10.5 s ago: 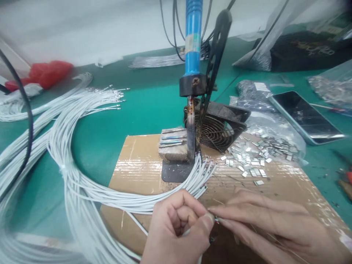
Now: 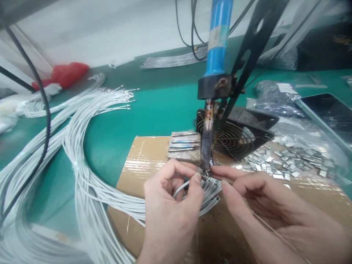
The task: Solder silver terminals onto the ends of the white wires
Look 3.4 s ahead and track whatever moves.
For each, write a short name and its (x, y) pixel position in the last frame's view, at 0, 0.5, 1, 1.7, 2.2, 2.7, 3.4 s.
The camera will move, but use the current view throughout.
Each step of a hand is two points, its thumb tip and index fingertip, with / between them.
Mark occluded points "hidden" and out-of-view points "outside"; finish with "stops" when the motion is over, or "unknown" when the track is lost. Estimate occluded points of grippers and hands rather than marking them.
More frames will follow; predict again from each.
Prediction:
thin solder wire: (276, 233) (276, 235) (275, 235) (270, 232) (268, 231) (264, 229) (263, 229)
right hand: (220, 182)/(231, 204) (220, 183)/(228, 204) (221, 187)/(228, 204) (219, 186)/(225, 202) (221, 187)/(227, 200) (216, 188)/(219, 195) (221, 187)/(220, 193)

